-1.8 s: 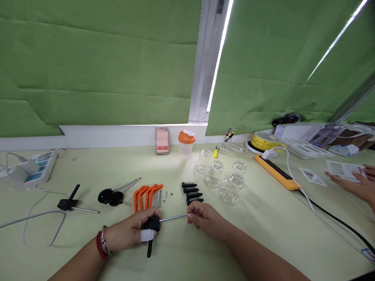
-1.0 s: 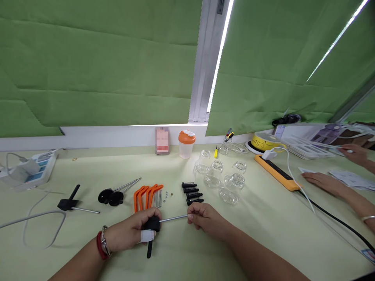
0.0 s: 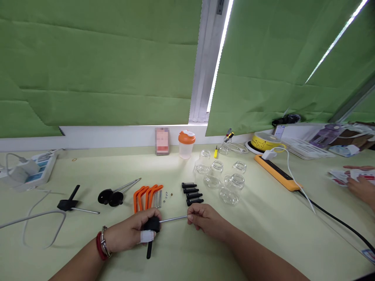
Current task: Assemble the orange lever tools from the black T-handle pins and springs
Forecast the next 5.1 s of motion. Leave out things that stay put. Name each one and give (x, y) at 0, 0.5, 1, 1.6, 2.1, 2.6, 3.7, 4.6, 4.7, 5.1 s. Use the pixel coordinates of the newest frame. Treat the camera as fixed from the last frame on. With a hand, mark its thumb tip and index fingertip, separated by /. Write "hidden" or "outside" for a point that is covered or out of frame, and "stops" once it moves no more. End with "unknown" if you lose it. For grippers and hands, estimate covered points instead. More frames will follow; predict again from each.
black T-handle pin: (154, 225) (154, 225) (154, 225) (154, 225) (153, 224) (153, 225) (116, 186) (97, 191) (98, 193) (98, 195)
left hand: (157, 237)/(160, 227) (157, 236)/(160, 227) (157, 236)/(160, 228) (158, 236)/(160, 227) (157, 237)/(160, 228) (157, 237)/(160, 228) (120, 190)/(121, 180) (99, 192)/(98, 190) (100, 191)/(98, 190) (89, 186)/(86, 182)

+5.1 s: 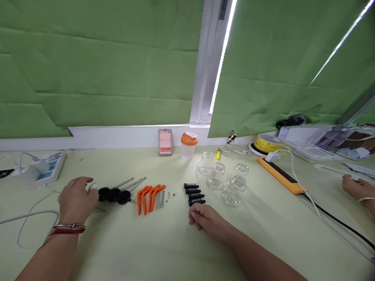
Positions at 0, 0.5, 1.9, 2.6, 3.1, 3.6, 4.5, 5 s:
black T-handle pin: (100, 209) (79, 197) (151, 228) (154, 229) (156, 232) (158, 236) (156, 237) (153, 236)
left hand: (96, 184)/(93, 180) (87, 194)/(82, 192) (149, 226)/(149, 230) (143, 235)/(153, 226) (141, 240)/(161, 233) (145, 253)/(165, 234) (157, 257)/(163, 237) (152, 262)/(157, 238)
right hand: (192, 213)/(192, 222) (191, 214)/(193, 222) (207, 254)/(209, 257) outside (230, 257)/(226, 252) (186, 227)/(187, 237) unknown

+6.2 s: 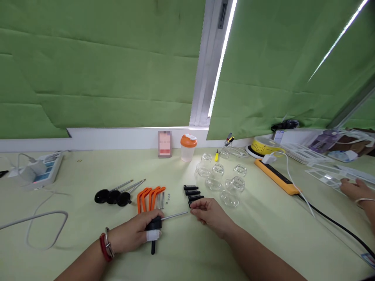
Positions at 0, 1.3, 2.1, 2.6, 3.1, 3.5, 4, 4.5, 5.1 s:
left hand: (160, 233)/(163, 225) (163, 228)/(166, 224) (162, 229)/(166, 223) (163, 228)/(165, 224) stops
right hand: (192, 212)/(191, 209) (188, 213)/(190, 213) (189, 213)/(190, 213) (189, 212)/(191, 214) (189, 209)/(192, 215) (189, 209)/(192, 216) (189, 207)/(192, 217) (190, 213)/(191, 211) (189, 210)/(191, 214)

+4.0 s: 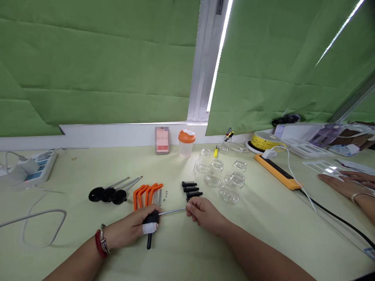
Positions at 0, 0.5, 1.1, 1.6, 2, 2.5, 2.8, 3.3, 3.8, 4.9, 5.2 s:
right hand: (187, 204)/(190, 214) (188, 210)/(188, 208) (186, 207)/(189, 211) (187, 206)/(190, 214) (187, 212)/(188, 208) (187, 210)/(188, 210) (187, 209)/(188, 212) (187, 207)/(189, 214) (188, 210)/(188, 210) stops

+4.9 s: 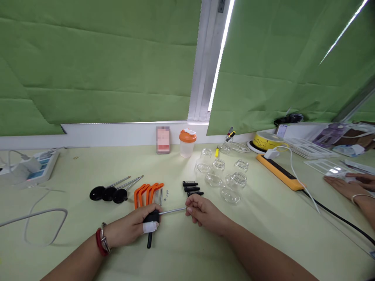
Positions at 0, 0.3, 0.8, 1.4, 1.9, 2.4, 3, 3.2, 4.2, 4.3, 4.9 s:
right hand: (188, 210)/(187, 208) (187, 211)/(188, 210) (188, 208)/(189, 213) (188, 205)/(189, 215) (189, 210)/(188, 210) (188, 208)/(189, 213) (188, 204)/(189, 215) (188, 205)/(188, 210) (188, 208)/(189, 213) stops

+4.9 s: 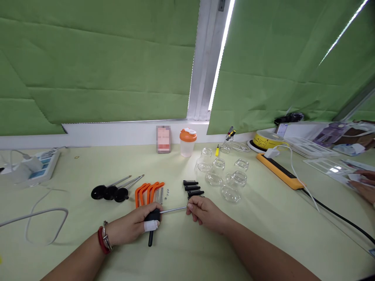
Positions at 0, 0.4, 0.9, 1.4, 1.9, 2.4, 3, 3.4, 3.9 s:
right hand: (188, 205)/(190, 214) (187, 211)/(188, 209) (188, 208)/(189, 212) (188, 208)/(189, 214) (189, 208)/(190, 215) (189, 207)/(190, 215) (188, 207)/(190, 215) (189, 206)/(189, 214) (170, 201)/(170, 206)

